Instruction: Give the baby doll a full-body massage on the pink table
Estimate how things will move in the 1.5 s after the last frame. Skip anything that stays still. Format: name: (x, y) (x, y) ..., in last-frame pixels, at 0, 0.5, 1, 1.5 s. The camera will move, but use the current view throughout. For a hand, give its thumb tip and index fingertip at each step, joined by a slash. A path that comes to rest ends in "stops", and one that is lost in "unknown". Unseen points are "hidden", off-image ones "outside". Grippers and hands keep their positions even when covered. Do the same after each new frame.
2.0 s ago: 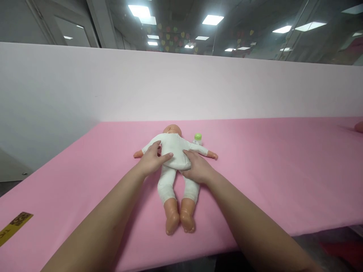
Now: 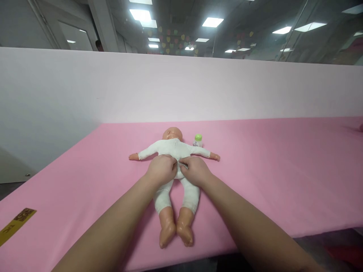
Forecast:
left hand: (175, 165)/(173, 171) (174, 164)/(177, 165) (173, 167)/(177, 165) (174, 168)/(178, 157)
right hand: (183, 166)/(181, 170) (182, 165)/(181, 166) (181, 168)/(177, 166) (181, 168)/(174, 158)

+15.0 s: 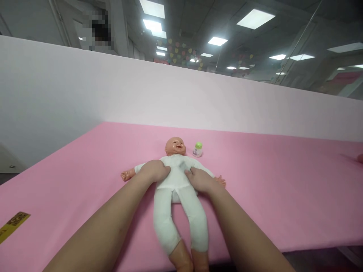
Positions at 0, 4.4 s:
right hand: (186, 170)/(189, 178) (178, 144)/(180, 138)

